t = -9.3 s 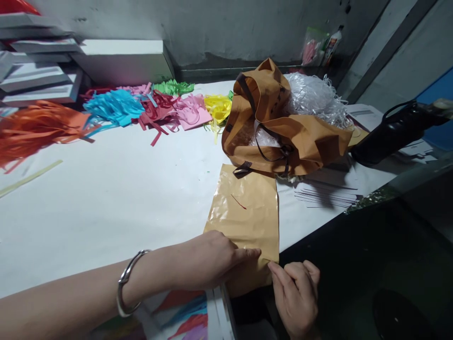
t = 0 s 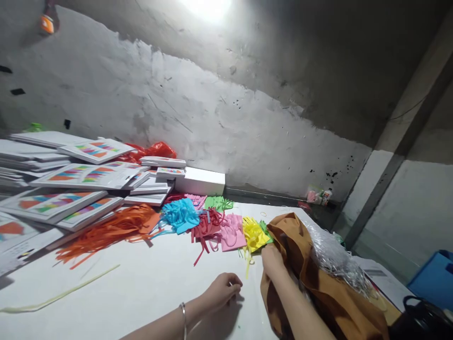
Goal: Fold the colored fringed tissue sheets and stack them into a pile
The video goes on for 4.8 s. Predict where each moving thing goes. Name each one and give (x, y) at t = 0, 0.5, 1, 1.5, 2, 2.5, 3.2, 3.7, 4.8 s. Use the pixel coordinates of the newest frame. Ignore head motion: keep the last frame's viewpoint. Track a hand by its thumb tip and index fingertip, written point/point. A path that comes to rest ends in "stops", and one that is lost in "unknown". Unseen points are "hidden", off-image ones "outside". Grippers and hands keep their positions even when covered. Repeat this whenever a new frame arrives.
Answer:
stack of green fringed tissue: (265, 230) (266, 233) (263, 233) (263, 241) (267, 244) (266, 246) (263, 246) stops
stack of yellow fringed tissue: (254, 234) (253, 228) (250, 228) (246, 228) (248, 245) stops
left hand: (246, 284)/(241, 288) (258, 244)/(257, 239) unknown
right hand: (257, 255)/(261, 250) (268, 243)/(271, 239) (253, 246)/(255, 240) (273, 235)/(275, 235) (268, 244)/(269, 241) (266, 252)/(268, 253) (261, 257)/(264, 259) (261, 252)/(266, 256) (267, 250)/(272, 256)

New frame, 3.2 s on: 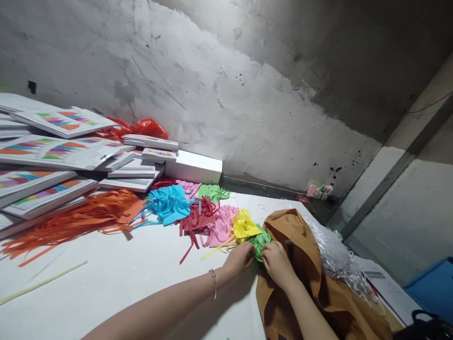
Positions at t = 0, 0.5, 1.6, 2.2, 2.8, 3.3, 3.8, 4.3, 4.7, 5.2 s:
green fringed tissue sheet: hidden hidden (259, 246) (295, 255) (292, 308) outside hidden hidden outside hidden
stack of green fringed tissue: (260, 243) (261, 242) (259, 242) (247, 225) (263, 213) (257, 232) stops
left hand: (257, 256)/(254, 255) (254, 254)/(257, 255) (252, 245)/(250, 241) (242, 213)/(240, 212) (266, 213)/(265, 209) outside/(285, 310) outside outside outside outside
right hand: (257, 256)/(261, 259) (258, 251)/(263, 256) (265, 249)/(270, 257) (348, 290)/(347, 294) unknown

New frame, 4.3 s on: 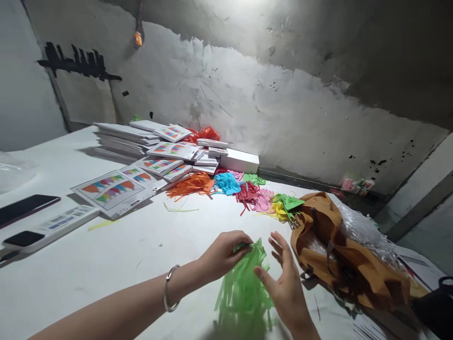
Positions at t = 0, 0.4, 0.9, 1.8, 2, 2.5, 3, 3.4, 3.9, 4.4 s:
green fringed tissue sheet: (245, 288) (233, 289) (230, 293) (231, 311) (235, 297) (255, 272) (268, 235) (226, 289) (236, 289) (231, 289)
left hand: (250, 248)/(253, 250) (232, 255)/(233, 259) (234, 264)/(226, 269) (223, 277)/(235, 270) (224, 272)/(240, 256) (251, 261)/(256, 235) (224, 220)/(235, 216) (174, 277)/(203, 255) (217, 337)/(230, 289) (212, 310)/(225, 298)
right hand: (262, 262)/(273, 235) (256, 267)/(247, 257) (241, 275)/(250, 246) (261, 283)/(245, 258) (264, 276)/(247, 257) (275, 257)/(257, 240) (298, 249)/(284, 229) (247, 301)/(235, 276) (274, 310)/(276, 282) (248, 306)/(238, 301)

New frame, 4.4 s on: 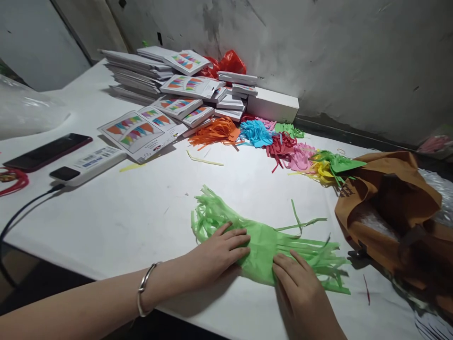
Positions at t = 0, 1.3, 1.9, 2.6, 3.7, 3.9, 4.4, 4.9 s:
green fringed tissue sheet: (260, 250) (262, 245) (264, 252) (250, 246) (254, 249) stops
left hand: (239, 264)/(253, 255) (248, 227)/(243, 233) (249, 226)/(244, 231) (215, 209)/(228, 207) (243, 229)/(236, 234) (243, 230)/(235, 233) (243, 235)/(244, 240) (241, 241)/(237, 250)
right hand: (280, 275)/(269, 266) (283, 242)/(280, 246) (324, 238)/(321, 224) (270, 254)/(258, 242) (270, 237)/(271, 246) (276, 235)/(275, 238) (262, 245)/(256, 247) (272, 251)/(265, 256)

